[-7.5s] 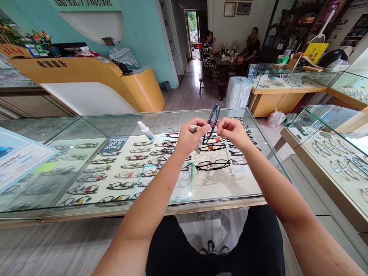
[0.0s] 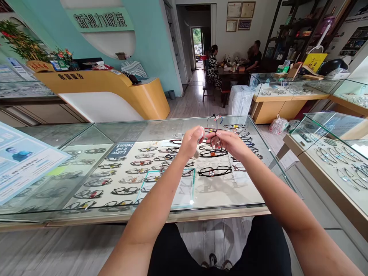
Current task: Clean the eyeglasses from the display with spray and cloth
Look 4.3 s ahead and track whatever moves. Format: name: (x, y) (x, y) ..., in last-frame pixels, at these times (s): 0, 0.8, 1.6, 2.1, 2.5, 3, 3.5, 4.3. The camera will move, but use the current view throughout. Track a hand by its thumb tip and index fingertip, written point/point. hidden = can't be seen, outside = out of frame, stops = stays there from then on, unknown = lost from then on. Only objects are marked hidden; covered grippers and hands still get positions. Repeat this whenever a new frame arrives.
dark eyeglasses with blue temples: (214, 133) (223, 126) (221, 127) (221, 127) (221, 127) (223, 125) (225, 123) (224, 122)
small white spray bottle: (197, 144) (156, 121) (153, 137) stops
beige cleaning cloth: (192, 150) (192, 150) (192, 150) (189, 150) (189, 150) (191, 131) (204, 140) (213, 141)
left hand: (203, 127)/(202, 140) (169, 123)/(162, 120) (159, 132)/(144, 128) (194, 143)/(184, 146) (191, 142)/(186, 145) (196, 123)/(194, 128) (210, 129)/(210, 134) (215, 133)/(215, 133)
right hand: (215, 133)/(207, 138) (223, 124)/(215, 127) (222, 124)/(215, 129) (223, 125)/(214, 129) (223, 125)/(214, 129) (224, 123)/(216, 128) stops

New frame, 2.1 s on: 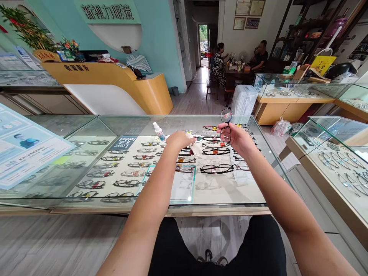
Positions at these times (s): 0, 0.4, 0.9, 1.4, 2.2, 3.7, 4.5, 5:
beige cleaning cloth: (195, 146) (195, 145) (204, 124) (213, 135) (222, 137) (224, 141) (225, 141) (217, 136)
left hand: (197, 140)/(187, 143) (194, 139)/(189, 141) (201, 119)/(198, 125) (214, 127)/(214, 131) (220, 130)/(219, 131) (220, 130)/(220, 139) (218, 130)/(217, 140) (204, 120)/(211, 129)
right hand: (228, 123)/(219, 127) (228, 123)/(219, 127) (230, 121)/(221, 126) (230, 120)/(222, 123) (229, 121)/(221, 124) (221, 128)/(211, 128) (221, 127)/(209, 127) (225, 126)/(215, 133)

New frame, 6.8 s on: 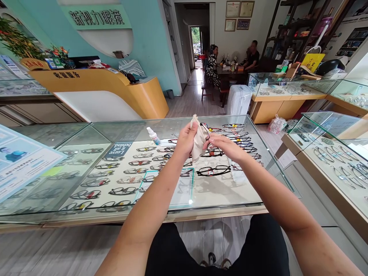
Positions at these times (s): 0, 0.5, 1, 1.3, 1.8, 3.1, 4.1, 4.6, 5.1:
dark eyeglasses with blue temples: (206, 133) (211, 137) (212, 138) (211, 143) (213, 139) (215, 129) (213, 128) (208, 49) (207, 50)
beige cleaning cloth: (198, 139) (203, 137) (204, 140) (202, 141) (205, 139) (192, 136) (192, 136) (153, 92) (158, 89)
left hand: (197, 121)/(200, 129) (206, 127)/(208, 131) (214, 135)/(210, 135) (209, 127)/(206, 137) (214, 138)/(208, 135) (197, 126)/(195, 131) (208, 133)/(191, 118) (198, 74)/(128, 14) (202, 70)/(148, 28)
right hand: (208, 139)/(204, 151) (210, 136)/(206, 146) (210, 137)/(208, 150) (208, 139)/(208, 153) (211, 136)/(209, 150) (218, 127)/(212, 140) (226, 130)/(226, 122) (255, 87)/(279, 25) (249, 78)/(272, 26)

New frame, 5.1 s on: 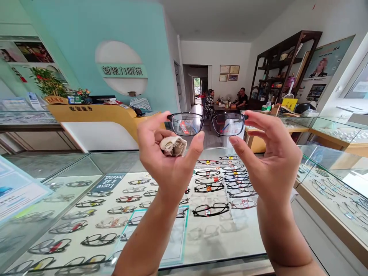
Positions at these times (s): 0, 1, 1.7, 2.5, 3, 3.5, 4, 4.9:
dark eyeglasses with blue temples: (207, 123) (212, 120) (211, 124) (207, 125) (216, 123) (217, 123) (216, 123) (208, 123)
beige cleaning cloth: (173, 146) (178, 138) (178, 139) (178, 140) (184, 139) (186, 139) (185, 140) (182, 138)
left hand: (203, 133)/(173, 113) (202, 131)/(186, 117) (204, 134)/(187, 121) (204, 132)/(188, 121) (206, 132)/(192, 121) (208, 132)/(193, 123) (207, 132)/(192, 124) (206, 131)/(189, 120)
right hand: (234, 138)/(244, 115) (233, 134)/(238, 113) (233, 135)/(234, 119) (226, 134)/(228, 124) (232, 132)/(239, 119) (235, 133)/(238, 115) (233, 132)/(237, 119) (226, 132)/(227, 120)

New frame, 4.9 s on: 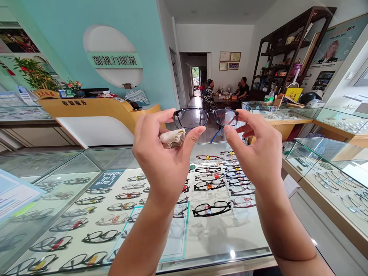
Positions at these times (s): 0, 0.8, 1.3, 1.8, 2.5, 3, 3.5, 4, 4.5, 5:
dark eyeglasses with blue temples: (207, 117) (211, 117) (213, 116) (213, 116) (208, 117) (213, 113) (209, 114) (200, 114) (208, 116) (207, 118)
beige cleaning cloth: (173, 137) (176, 136) (177, 135) (177, 135) (173, 136) (173, 134) (174, 134) (166, 143) (170, 141) (171, 142)
left hand: (203, 127)/(182, 113) (203, 125)/(186, 111) (204, 125)/(187, 114) (205, 126)/(188, 113) (203, 128)/(183, 113) (201, 125)/(182, 106) (203, 121)/(180, 104) (201, 125)/(158, 105) (204, 129)/(167, 105) (209, 130)/(170, 104)
right hand: (228, 128)/(230, 112) (230, 125)/(234, 110) (231, 124)/(237, 108) (232, 124)/(238, 106) (228, 126)/(232, 112) (231, 128)/(242, 101) (228, 133)/(241, 98) (240, 121)/(234, 98) (251, 115)/(239, 103) (254, 114)/(243, 109)

